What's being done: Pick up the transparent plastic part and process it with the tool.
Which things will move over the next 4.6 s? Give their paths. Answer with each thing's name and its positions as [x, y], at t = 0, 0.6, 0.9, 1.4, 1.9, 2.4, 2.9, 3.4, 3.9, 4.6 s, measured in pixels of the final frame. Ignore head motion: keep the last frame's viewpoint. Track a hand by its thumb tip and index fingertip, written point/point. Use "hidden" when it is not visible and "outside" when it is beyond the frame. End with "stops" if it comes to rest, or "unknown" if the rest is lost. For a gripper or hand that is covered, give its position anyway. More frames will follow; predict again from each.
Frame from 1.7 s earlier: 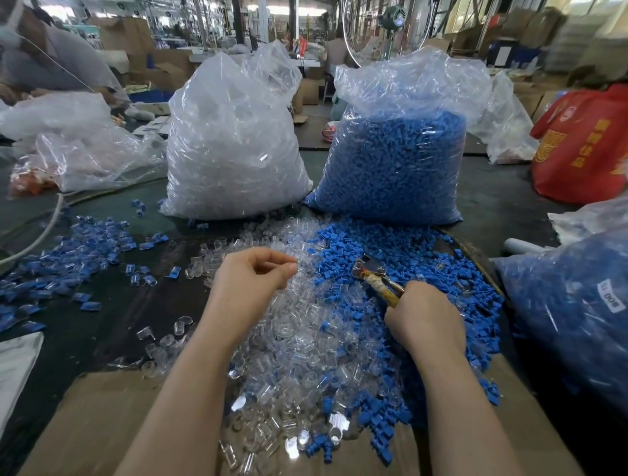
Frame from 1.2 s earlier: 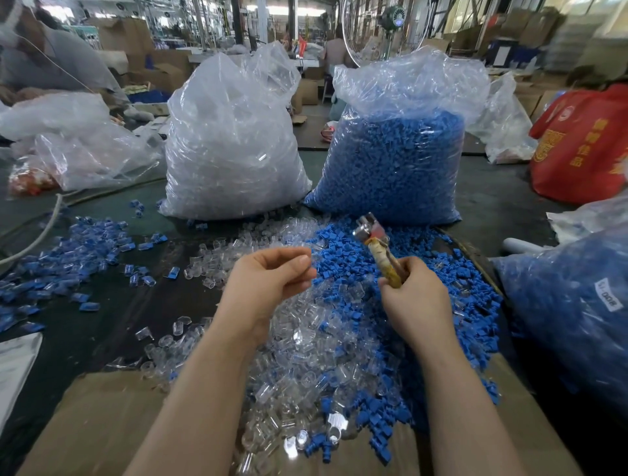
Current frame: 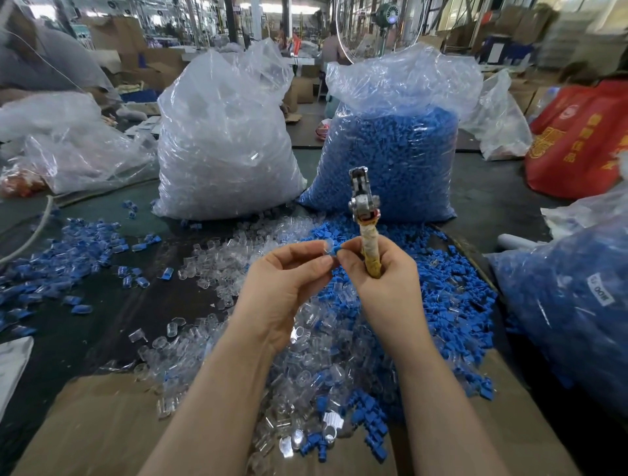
pliers with yellow taped handle: [367, 220] [353, 222] [356, 221] [338, 259] [338, 262] [338, 266] [350, 254] [380, 260] [378, 278] [373, 249]
transparent plastic parts: [329, 250] [326, 248] [327, 248] [303, 239] [304, 241] [305, 244] [251, 229] hidden hidden hidden
left hand: [330, 264]/[326, 248] [331, 257]/[325, 242] [328, 256]/[323, 242] [306, 245]/[297, 233] [306, 248]/[296, 232] [305, 252]/[295, 230] [252, 237]/[256, 232] [147, 270]/[161, 273] [236, 287]/[234, 268] [272, 278]/[268, 258]
right hand: [338, 249]/[342, 255] [334, 253]/[335, 257] [336, 253]/[334, 256] [335, 298]/[342, 290] [336, 299]/[341, 289] [354, 304]/[346, 296] [351, 282]/[358, 280] [394, 285]/[398, 280] [392, 298]/[405, 291] [375, 270]/[378, 271]

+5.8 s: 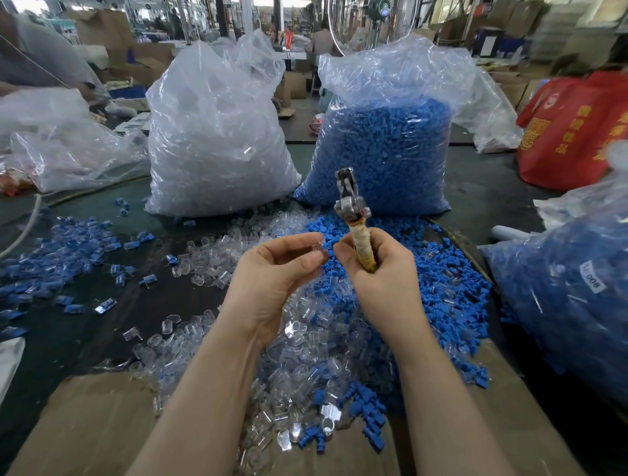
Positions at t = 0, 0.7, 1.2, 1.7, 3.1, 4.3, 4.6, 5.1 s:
pliers with yellow taped handle: [356, 220] [345, 226] [351, 224] [346, 243] [338, 251] [333, 260] [330, 261] [365, 245]
transparent plastic parts: [323, 247] [322, 245] [314, 242] [305, 234] [297, 232] [299, 237] [295, 239] [148, 266]
left hand: [323, 259]/[322, 239] [328, 255]/[324, 237] [320, 252]/[319, 236] [312, 245]/[307, 229] [306, 242]/[299, 229] [302, 247]/[295, 229] [295, 250]/[292, 229] [142, 263]/[149, 260]
right hand: [335, 244]/[341, 254] [332, 251]/[332, 253] [335, 249]/[335, 254] [336, 271]/[342, 273] [328, 278]/[337, 279] [348, 290]/[341, 289] [340, 286]/[342, 285] [365, 268]/[376, 272]

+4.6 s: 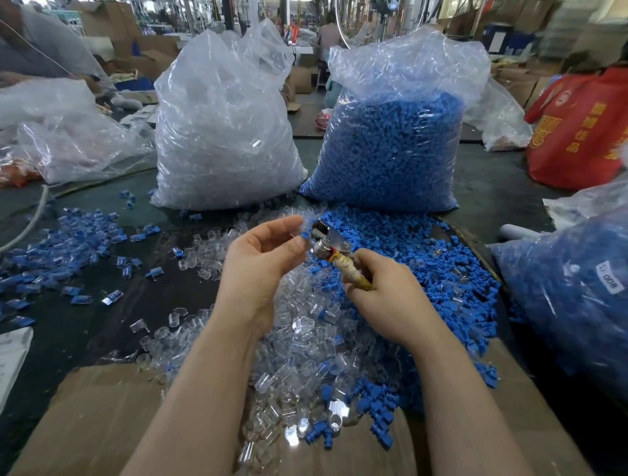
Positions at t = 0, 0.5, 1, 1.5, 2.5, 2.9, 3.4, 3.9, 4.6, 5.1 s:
pliers with yellow taped handle: [339, 256] [374, 241] [379, 248] [376, 268] [376, 238] [372, 224] [352, 228] [362, 223] [360, 224] [352, 227]
transparent plastic parts: [304, 234] [155, 258] hidden hidden hidden hidden hidden hidden hidden hidden
transparent plastic parts: hidden hidden hidden hidden [279, 257] [303, 255] [322, 256] [334, 253] stops
left hand: [305, 245]/[302, 224] [150, 255]/[156, 252] [154, 258]/[156, 249] [226, 285]/[231, 279] [292, 263]/[284, 246] [312, 266]/[310, 242] [328, 265]/[329, 250] [332, 268]/[337, 243] [332, 261]/[334, 240] [333, 263]/[335, 246]
right hand: [348, 282]/[351, 281] [374, 264]/[385, 269] [388, 272]/[396, 276] [388, 290]/[397, 281] [368, 258]/[377, 257] [356, 254]/[351, 249] [336, 258]/[336, 254] [341, 253]/[348, 248] [339, 252]/[349, 249] [339, 255]/[349, 254]

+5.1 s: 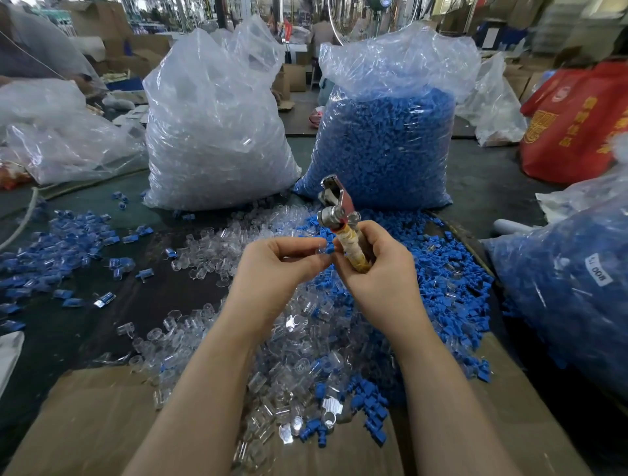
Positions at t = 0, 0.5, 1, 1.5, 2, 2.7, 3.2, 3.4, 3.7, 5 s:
pliers with yellow taped handle: [343, 225] [347, 224] [343, 226] [342, 247] [333, 256] [331, 259] [365, 244] [365, 246] [371, 247] [379, 264]
transparent plastic parts: [327, 249] [323, 241] [321, 242] [297, 229] [300, 235] [299, 237] [167, 246] hidden hidden hidden
left hand: [325, 261]/[327, 244] [324, 250]/[323, 235] [322, 250]/[320, 233] [301, 238]/[290, 218] [297, 244]/[293, 222] [296, 243]/[292, 219] [162, 242]/[171, 241] unknown
right hand: [331, 252]/[340, 251] [331, 244]/[336, 252] [330, 248]/[333, 254] [334, 273]/[342, 273] [328, 283]/[334, 276] [344, 289]/[335, 285] [366, 267]/[370, 260] [368, 268]/[373, 264] [376, 268]/[380, 268] [387, 283]/[397, 281]

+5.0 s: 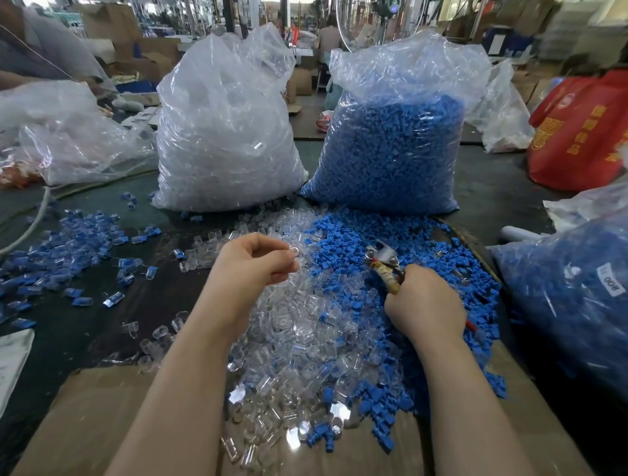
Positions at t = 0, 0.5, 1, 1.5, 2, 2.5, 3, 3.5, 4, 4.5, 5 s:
pliers with yellow taped handle: [387, 269] [385, 245] [347, 241] [352, 235] [367, 226] [377, 225] [362, 231] [367, 231] [362, 234] [357, 238] [362, 242]
transparent plastic parts: [293, 252] [311, 253] [328, 257] [323, 250] [327, 255] [332, 250] [332, 248] [331, 243] [330, 248] [334, 251] [317, 239]
left hand: [294, 257]/[288, 252] [314, 264]/[308, 250] [328, 262]/[321, 251] [332, 261]/[329, 246] [334, 263]/[334, 245] [340, 262]/[335, 242] [338, 258]/[337, 237] [334, 251]/[334, 232] [334, 253]/[329, 244] [335, 258]/[335, 247] [322, 246]/[313, 235]
right hand: [393, 288]/[404, 287] [378, 263]/[389, 269] [329, 268]/[336, 262] [333, 263]/[337, 257] [342, 251]/[348, 254] [345, 247]/[351, 250] [341, 252]/[346, 257] [349, 249]/[353, 257] [342, 252]/[348, 256] [339, 258]/[341, 255] [347, 265]/[350, 264]

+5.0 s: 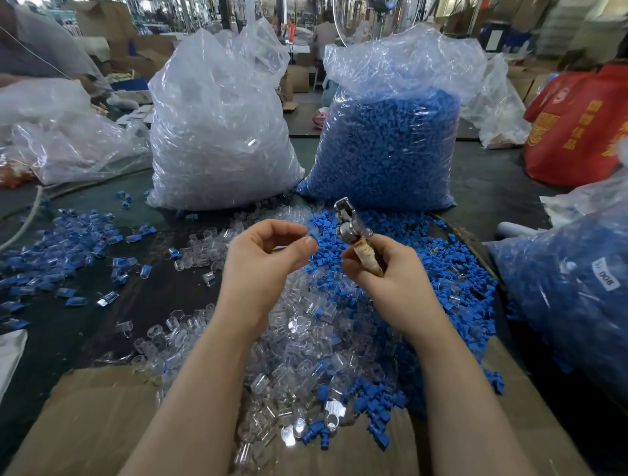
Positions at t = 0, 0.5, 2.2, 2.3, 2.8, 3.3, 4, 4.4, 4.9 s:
pliers with yellow taped handle: [357, 238] [343, 254] [375, 245] [378, 248] [387, 269] [377, 269] [380, 241] [371, 229] [356, 227]
transparent plastic parts: hidden hidden hidden hidden hidden [267, 270] [295, 249] [311, 248] [321, 244]
left hand: [316, 243]/[307, 232] [317, 245]/[312, 236] [137, 255]/[139, 245] [178, 248]/[176, 236] [269, 272]/[260, 268] [280, 269]/[267, 263] [292, 260]/[294, 244] [308, 257]/[307, 243] [317, 249]/[324, 237]
right hand: [342, 262]/[344, 260] [333, 277]/[337, 275] [377, 269]/[378, 265] [388, 269]/[391, 272] [392, 288]/[404, 283] [379, 283]/[390, 280] [376, 260]/[385, 257] [348, 250]/[352, 247] [331, 251]/[335, 244]

